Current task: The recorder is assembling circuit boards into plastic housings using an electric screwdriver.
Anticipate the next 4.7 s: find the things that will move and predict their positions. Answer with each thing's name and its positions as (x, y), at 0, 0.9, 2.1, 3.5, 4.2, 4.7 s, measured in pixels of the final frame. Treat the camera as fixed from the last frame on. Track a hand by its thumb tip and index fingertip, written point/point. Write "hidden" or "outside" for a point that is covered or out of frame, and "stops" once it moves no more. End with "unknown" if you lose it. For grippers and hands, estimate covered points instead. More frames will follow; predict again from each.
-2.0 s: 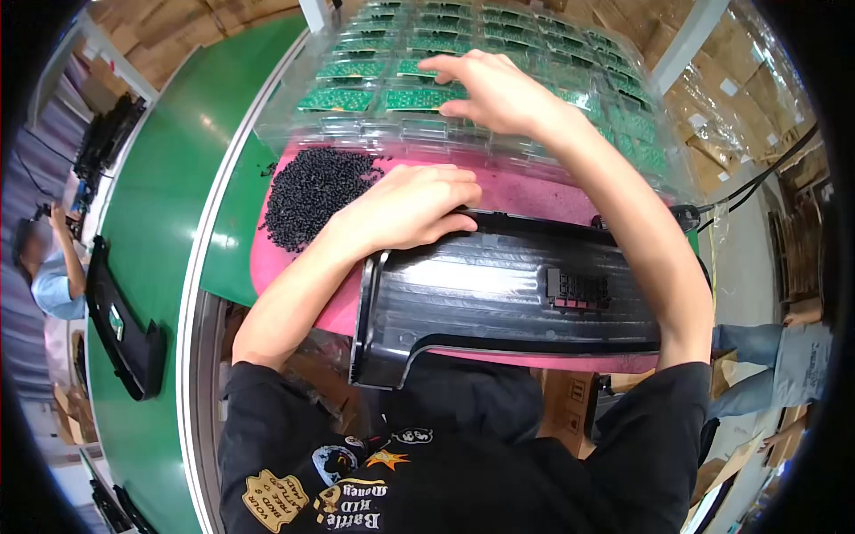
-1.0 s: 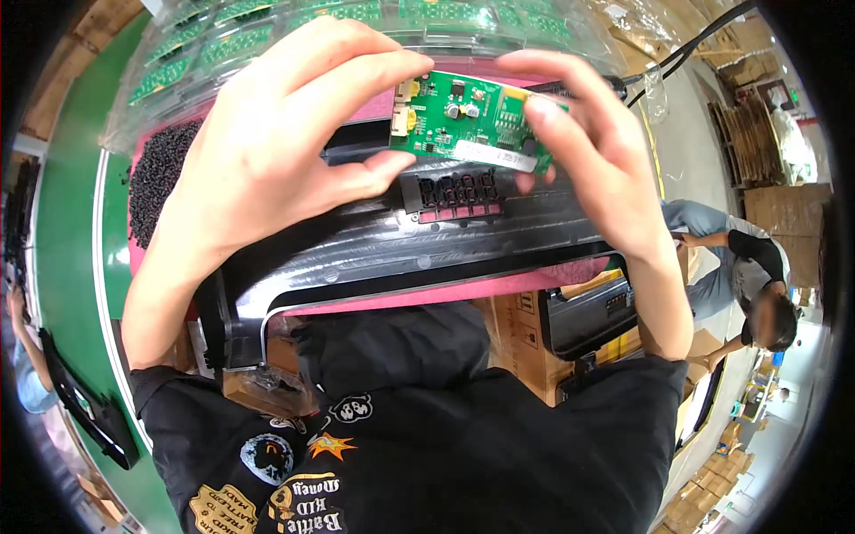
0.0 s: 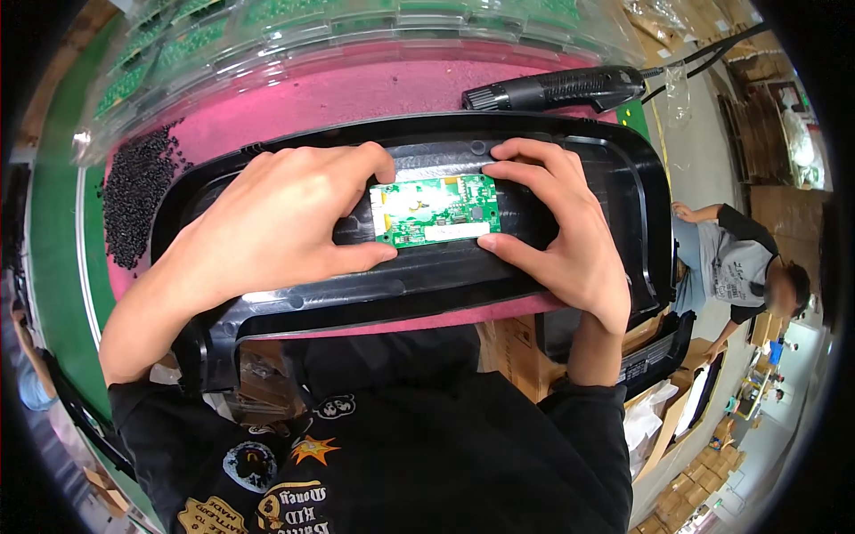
black electric screwdriver: (558, 91) (561, 86) (692, 181) (600, 296) (604, 330) (678, 159)
left hand: (368, 246)/(378, 178) (184, 174)/(186, 153) (341, 187)/(363, 156) (372, 206)/(380, 178) (343, 185)/(350, 157) (365, 249)/(373, 229)
right hand: (498, 236)/(497, 174) (615, 83)/(613, 57) unknown

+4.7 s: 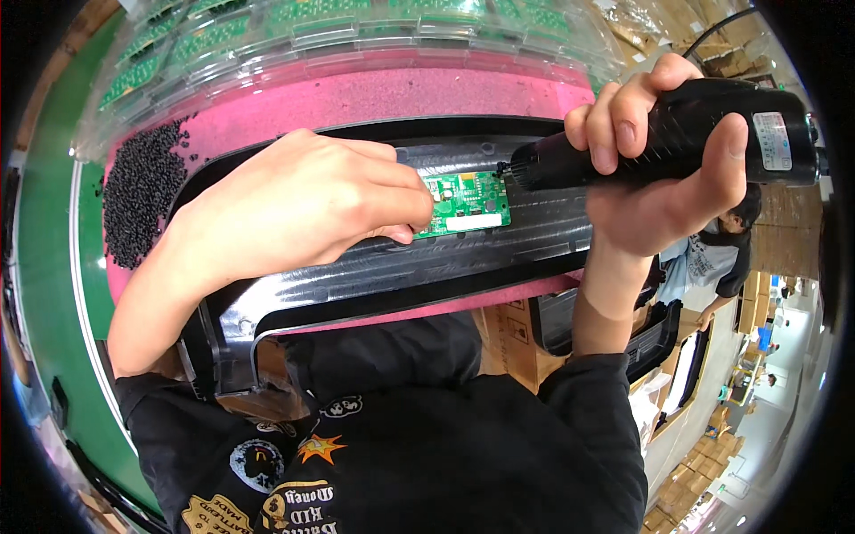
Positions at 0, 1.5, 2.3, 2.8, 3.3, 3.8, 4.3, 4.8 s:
black electric screwdriver: (661, 138) (644, 130) (621, 113) (627, 217) (657, 229) (615, 193) (571, 108) (507, 75)
left hand: (395, 234)/(404, 214) (393, 227)/(401, 208) (373, 227)/(397, 206) (429, 188)/(436, 187) (421, 184)/(433, 169) (411, 174)/(417, 152) (404, 108)/(373, 104) (379, 121)/(380, 100)
right hand: (755, 144)/(661, 71) (732, 114)/(640, 60) (666, 71)/(593, 35) (811, 296)/(783, 180) (793, 382)/(778, 325) (786, 395)/(807, 223) (695, 112)/(535, 31) (558, 56)/(439, 39)

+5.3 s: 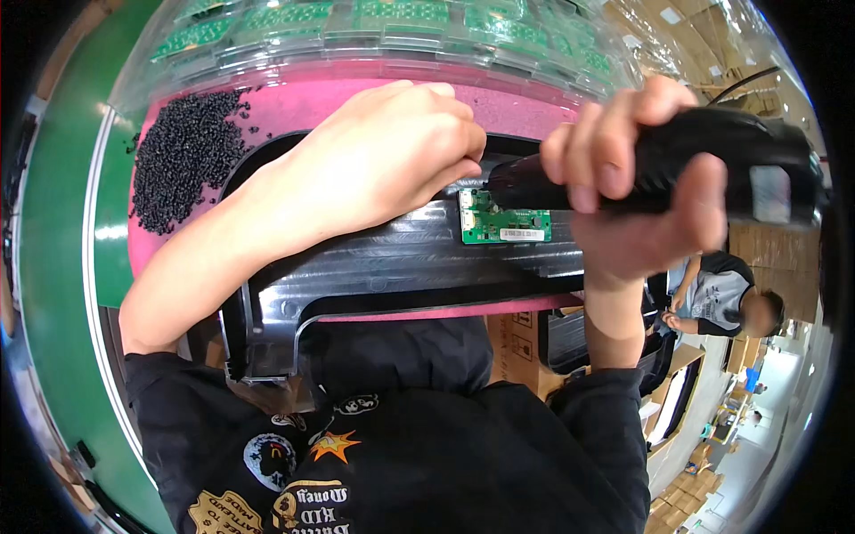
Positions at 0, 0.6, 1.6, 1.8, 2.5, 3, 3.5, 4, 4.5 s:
black electric screwdriver: (655, 167) (674, 235) (636, 221) (644, 223) (658, 243) (688, 232) (677, 217) (689, 225) (622, 113)
left hand: (463, 168)/(463, 151) (496, 190)/(498, 173) (479, 156)/(470, 129) (478, 165)/(468, 138) (484, 212)/(482, 180) (454, 190)/(472, 158) (453, 183)/(462, 159) (328, 103)/(294, 101) (254, 331)/(249, 352)
right hand: (733, 186)/(633, 94) (793, 350)/(794, 250) (689, 271)/(595, 158) (693, 272)/(594, 156) (772, 378)/(780, 254) (764, 259)/(709, 185) (741, 237)/(677, 172) (730, 263)/(667, 194) (697, 139)/(672, 127)

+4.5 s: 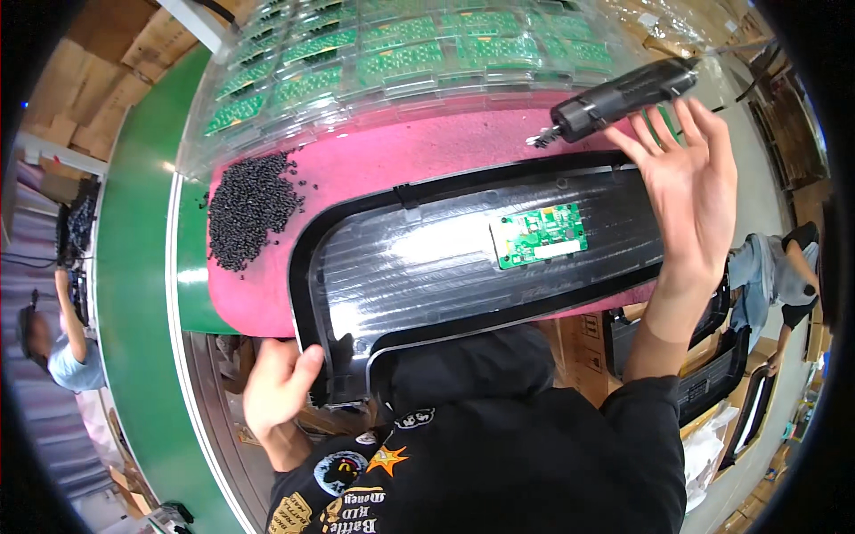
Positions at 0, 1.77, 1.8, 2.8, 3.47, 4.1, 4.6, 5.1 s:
black plastic housing: (474, 254) hidden hidden (141, 413) stops
black electric screwdriver: (624, 97) (600, 128) stops
black plastic housing: (625, 340) (656, 318) (655, 319) (548, 258) (507, 258) (501, 262) stops
green circuit board: hidden hidden hidden hidden hidden (552, 141) (547, 195) (521, 245)
left hand: (317, 344)/(315, 363) (96, 318)/(103, 281) (92, 317)/(98, 278) (454, 208)/(449, 170) (391, 214)/(369, 191) (508, 173)/(521, 134) (474, 231)/(508, 153) (461, 277)/(478, 218)
right hand: (693, 98)/(670, 95) (668, 285)/(681, 300) (663, 289)/(672, 303) (632, 336)/(633, 329) (622, 28)/outside (639, 168)/(631, 103) (595, 235)/(597, 162) (572, 264)/(564, 203)

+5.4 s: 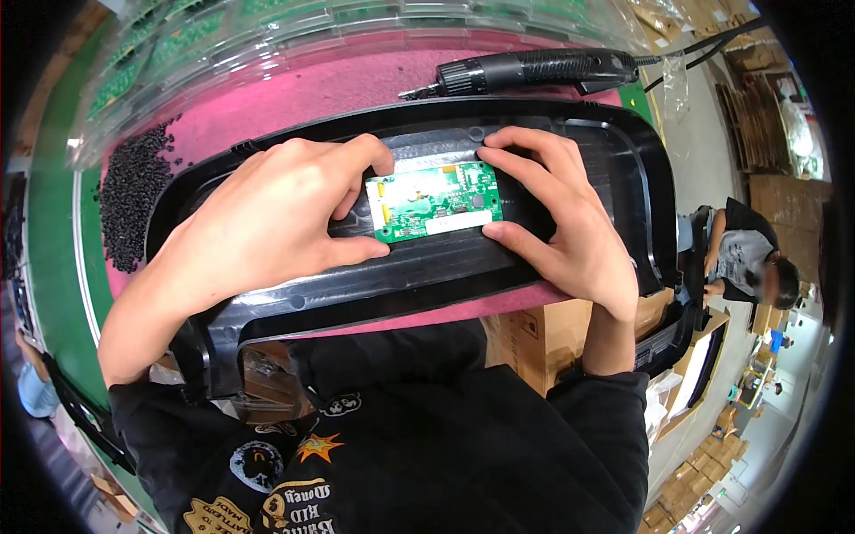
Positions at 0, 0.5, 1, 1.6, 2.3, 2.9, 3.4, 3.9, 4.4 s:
black electric screwdriver: (537, 71) (537, 71) (551, 62) (623, 15) (670, 209) (633, 182) (617, 166) (607, 97) (521, 61)
black plastic housing: (412, 227) (362, 228) (394, 205) stops
green circuit board: (436, 202) (445, 186) (445, 186) (445, 186) (445, 186) (445, 186) (445, 186) (443, 179) (440, 172)
left hand: (360, 244)/(378, 172) (209, 104)/(205, 77) (178, 174)/(181, 153) (211, 116)/(216, 99) (382, 145)/(397, 114) (383, 147)/(400, 119) (354, 94)/(373, 88) (364, 197)/(376, 179) (353, 190)/(381, 171)
right hand: (500, 224)/(491, 155) (624, 159)/(635, 109) (625, 49)/(635, 24) unknown

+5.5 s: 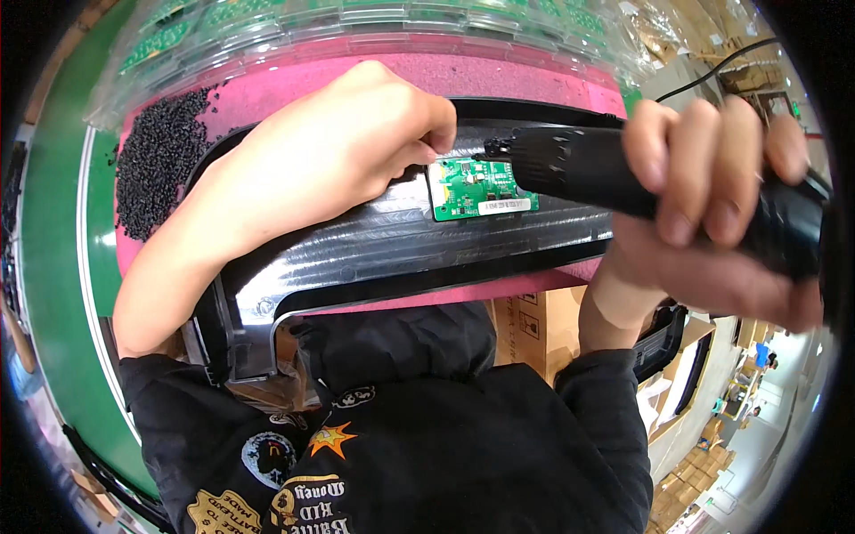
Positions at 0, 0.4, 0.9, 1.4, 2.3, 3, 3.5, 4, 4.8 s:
black electric screwdriver: (661, 180) (623, 122) (583, 67) (660, 164) (641, 199) (596, 180) (624, 210) (658, 229) (687, 180)
left hand: (430, 156)/(441, 144) (425, 124)/(413, 116) (410, 125)/(396, 107) (429, 160)/(421, 135) (440, 101)/(440, 91) (436, 101)/(431, 81) (428, 152)/(429, 127) (455, 186)/(465, 153) (451, 163)/(463, 146)
right hand: (799, 363)/(790, 204) (782, 264)/(617, 54) (773, 170)/(519, 29) unknown

